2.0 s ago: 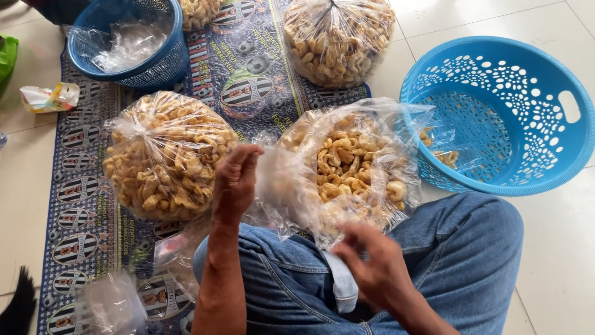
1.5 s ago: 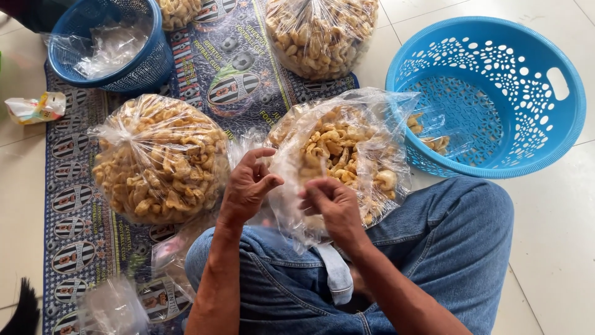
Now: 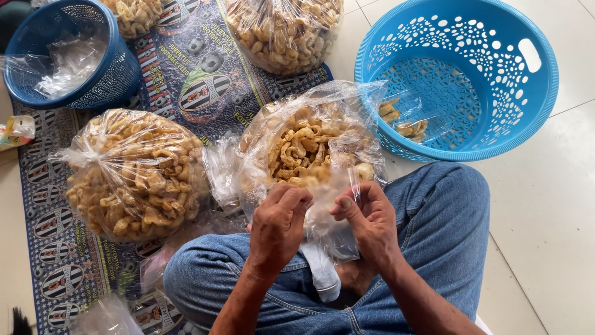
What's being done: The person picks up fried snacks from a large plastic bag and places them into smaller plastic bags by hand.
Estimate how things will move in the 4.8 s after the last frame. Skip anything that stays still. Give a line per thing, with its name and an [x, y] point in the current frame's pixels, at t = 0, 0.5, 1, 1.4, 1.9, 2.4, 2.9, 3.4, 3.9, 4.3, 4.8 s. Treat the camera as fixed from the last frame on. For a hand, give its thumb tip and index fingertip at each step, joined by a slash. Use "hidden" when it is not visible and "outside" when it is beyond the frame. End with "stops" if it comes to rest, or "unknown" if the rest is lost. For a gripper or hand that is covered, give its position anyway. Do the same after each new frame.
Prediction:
small clear plastic bag: [330, 212] [333, 215] [337, 216] [339, 224] [331, 223] [379, 232] [366, 222] [361, 236] [363, 252] [326, 220] [289, 194]
small clear plastic bag: [330, 219] [334, 222] [338, 225] [338, 231] [327, 232] [349, 280] [362, 278] stops
left hand: [312, 200]/[312, 200] [310, 202]/[316, 199] [313, 211]/[314, 193] [323, 217]/[324, 200] [307, 223]/[312, 214] [349, 257]/[345, 257] [356, 205]/[351, 184] [353, 218]/[361, 203] [360, 238]/[353, 227] [303, 206]/[304, 206] [258, 187]/[258, 186]
right hand: [340, 195]/[341, 198] [358, 195]/[356, 198] [356, 211]/[366, 207] [376, 211]/[360, 205] [354, 223]/[358, 224] [414, 207]/[412, 201] [404, 205]/[393, 186] [368, 217]/[372, 217] [366, 227]/[371, 223] [347, 181]/[345, 161] [321, 148]/[327, 145]

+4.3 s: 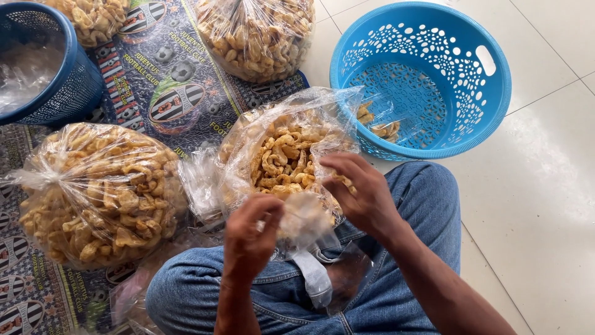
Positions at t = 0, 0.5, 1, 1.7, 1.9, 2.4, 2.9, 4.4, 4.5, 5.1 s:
small clear plastic bag: [305, 221] [267, 198] [268, 198] [284, 202] [284, 201] [287, 211] [290, 217] [266, 185] stops
curled golden fried snack: hidden hidden [287, 143] [282, 172] [284, 168] [287, 188] [294, 208] [254, 201] stops
left hand: [281, 210]/[282, 210] [234, 193]/[234, 192] [244, 194]/[249, 193] [258, 197]/[266, 198] [260, 198]/[270, 199] [267, 198]/[274, 199] [287, 204]/[292, 208] [264, 212]/[250, 190] [262, 210]/[250, 190] [264, 212]/[246, 187]
right hand: [323, 182]/[320, 162] [296, 151]/[302, 148] [290, 143]/[292, 133] [299, 178]/[304, 161] [300, 175]/[305, 157] [300, 194]/[298, 183] [296, 208]/[288, 186] [292, 189]/[288, 154] [292, 174]/[285, 153] [292, 189]/[294, 188]

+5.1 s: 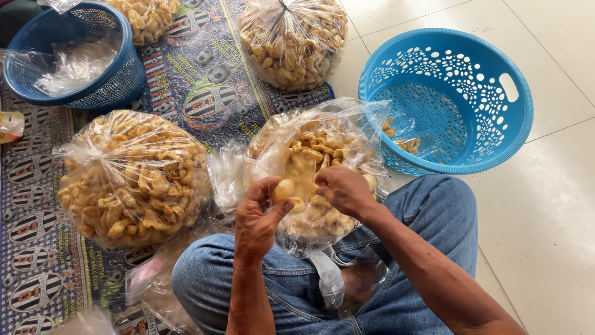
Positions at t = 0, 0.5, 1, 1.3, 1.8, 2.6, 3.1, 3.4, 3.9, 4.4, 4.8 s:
small clear plastic bag: [297, 179] [303, 178] [315, 187] [320, 191] [328, 194] [332, 200] [341, 212] [338, 214] [332, 219] [336, 200] [338, 201]
curled golden fried snack: [286, 193] [288, 192] [297, 198] [300, 199] [304, 204] [311, 215] [317, 223] [318, 223] [316, 222] [322, 213] [325, 206]
long golden fried snack: hidden [340, 163] [358, 164] [349, 179] [333, 192] [333, 195] [358, 206] [349, 215] [333, 219] [337, 198] [334, 197]
left hand: [295, 203]/[279, 179] [297, 204]/[284, 180] [306, 211]/[295, 188] [309, 212]/[299, 189] [314, 214]/[305, 190] [320, 220]/[313, 189] [318, 224]/[323, 198] [317, 223]/[322, 197] [319, 220]/[322, 196] [322, 216]/[317, 186] [323, 217]/[319, 187]
right hand: [317, 189]/[318, 189] [354, 163]/[354, 150] [376, 169]/[380, 144] [362, 180]/[354, 157] [347, 179]/[343, 160] [349, 182]/[339, 176] [362, 182]/[345, 186] [353, 196]/[344, 200] [346, 201]/[338, 207] [360, 173]/[362, 162] [347, 187]/[340, 156]

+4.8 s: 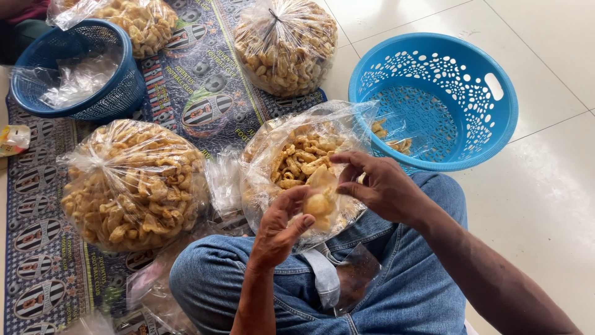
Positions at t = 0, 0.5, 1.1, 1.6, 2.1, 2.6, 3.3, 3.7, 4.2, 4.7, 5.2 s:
small clear plastic bag: [322, 197] [393, 115] [386, 128] stops
small clear plastic bag: [354, 277] [354, 277] [354, 277] [340, 270] [323, 216] [335, 216] [338, 216] [345, 228] [351, 231] [349, 227] [333, 235]
curled golden fried snack: [317, 207] [387, 116] [379, 137] [379, 137] hidden hidden hidden hidden hidden hidden hidden
long golden fried snack: [326, 198] [404, 113] [394, 147] [394, 147] hidden hidden hidden hidden hidden hidden hidden
left hand: [315, 218]/[311, 189] [256, 218]/[253, 204] [264, 227]/[266, 215] [318, 274]/[322, 269] [320, 233]/[313, 219] [325, 227]/[319, 217] [324, 221]/[324, 205] [331, 226]/[329, 205] [334, 230]/[337, 219] [328, 224]/[329, 228] [319, 235]/[318, 237]
right hand: [337, 187]/[330, 158] [418, 108]/[416, 106] [412, 126]/[425, 118] [407, 130]/[414, 116] [369, 191]/[365, 176] [349, 213]/[350, 208] [343, 225]/[346, 192] [338, 225]/[343, 227] [340, 227]/[345, 228] [340, 233]/[338, 217] [327, 241]/[327, 229]

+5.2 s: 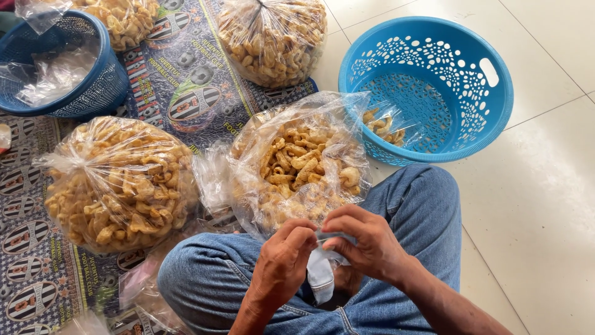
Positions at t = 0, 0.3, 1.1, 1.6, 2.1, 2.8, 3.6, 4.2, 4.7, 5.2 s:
small clear plastic bag: [325, 253] [314, 259] [300, 220] [307, 216] [310, 222] [311, 235] [311, 203] [291, 204] [283, 205] [288, 208]
curved pale fried snack: hidden hidden [317, 188] [317, 206] [317, 217] [310, 244] [310, 220] [272, 220] [270, 222] [273, 225]
left hand: [314, 239]/[313, 241] [300, 244]/[306, 240] [286, 220]/[293, 215] [296, 222]/[300, 221] [306, 221]/[308, 220] [317, 213]/[316, 213] [294, 220]/[288, 203] [250, 214]/[253, 212] stops
right hand: [322, 246]/[323, 232] [300, 166]/[298, 158] [331, 169]/[325, 162] [327, 193]/[321, 186] [319, 205]/[321, 196] [314, 253]/[306, 228] [331, 210]/[331, 214] [342, 168]/[339, 168] [303, 159]/[308, 161] [332, 172]/[326, 161]

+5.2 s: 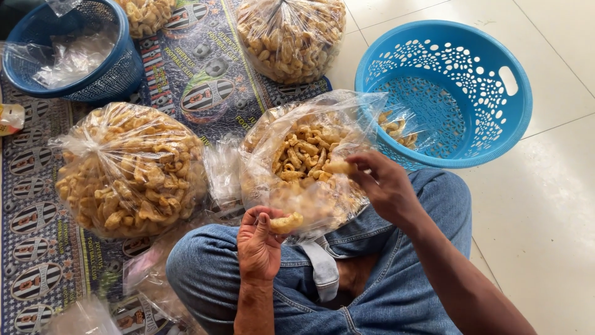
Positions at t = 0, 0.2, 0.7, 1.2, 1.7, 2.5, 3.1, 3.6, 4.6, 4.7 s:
small clear plastic bag: [302, 207] [307, 208] [313, 213] [315, 216] [315, 216] [311, 223] stops
curved pale fried snack: [285, 223] [288, 224] [297, 227] [306, 232] [310, 233] [298, 234] [294, 234] stops
slender golden fried snack: [338, 167] [354, 197] [332, 210] [315, 220] [315, 218] [300, 227] [296, 226] stops
left hand: [264, 215]/[267, 212] [266, 216]/[268, 212] [277, 219]/[279, 212] [290, 222]/[288, 213] [290, 223]/[289, 213] [288, 222]/[281, 210] [283, 220]/[275, 209] [277, 218]/[272, 208] [268, 215]/[271, 209] [271, 214]/[273, 209]
right hand: [350, 174]/[344, 162] [368, 201]/[361, 186] [347, 218]/[345, 200] [331, 219]/[333, 215] [338, 221]/[337, 217] [323, 241]/[310, 223] [307, 163]/[306, 162] [287, 179]/[298, 176] [366, 231]/[357, 215] [359, 235]/[349, 220]

